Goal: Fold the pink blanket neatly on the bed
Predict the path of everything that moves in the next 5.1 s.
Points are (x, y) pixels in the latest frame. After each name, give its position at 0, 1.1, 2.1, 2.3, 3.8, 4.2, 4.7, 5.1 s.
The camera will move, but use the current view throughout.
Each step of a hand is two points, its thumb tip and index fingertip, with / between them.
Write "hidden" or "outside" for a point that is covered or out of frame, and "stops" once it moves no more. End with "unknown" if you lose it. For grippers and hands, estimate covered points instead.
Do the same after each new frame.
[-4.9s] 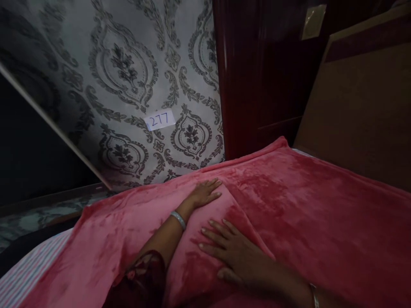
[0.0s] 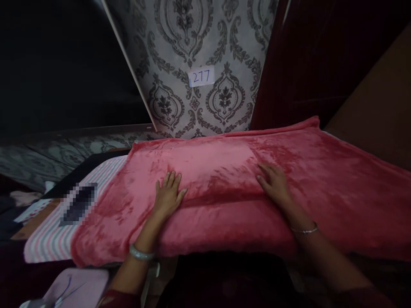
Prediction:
pink fleece blanket: (234, 192) (228, 195) (232, 191) (233, 190) (221, 183) stops
left hand: (183, 187)/(180, 175) (173, 200)/(185, 186) (167, 208)/(169, 194) (168, 193)/(174, 180) (180, 149)/(178, 144) (208, 215)/(213, 191) (209, 206)/(215, 197) (211, 213)/(214, 193)
right hand: (257, 174)/(254, 163) (257, 193)/(241, 178) (264, 194)/(257, 177) (255, 184)/(248, 170) (174, 209)/(159, 199) (199, 169)/(188, 166) (194, 154)/(189, 149) (195, 149)/(191, 144)

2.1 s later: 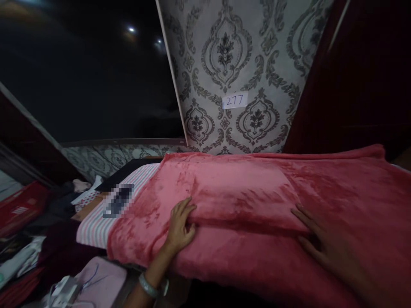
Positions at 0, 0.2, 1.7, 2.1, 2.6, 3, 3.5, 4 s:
pink fleece blanket: (260, 218) (262, 217) (248, 206) stops
left hand: (192, 221)/(195, 207) (195, 206)/(201, 194) (208, 163)/(206, 158) (233, 239)/(241, 213) (233, 230)/(241, 221) (236, 238)/(241, 217) (284, 242)/(285, 215) (279, 238)/(284, 221)
right hand: (304, 232)/(296, 209) (293, 217)/(285, 198) (200, 224)/(187, 210) (227, 188)/(216, 182) (221, 170)/(216, 165) (222, 165)/(219, 160) (252, 189)/(240, 181) (248, 166)/(242, 162)

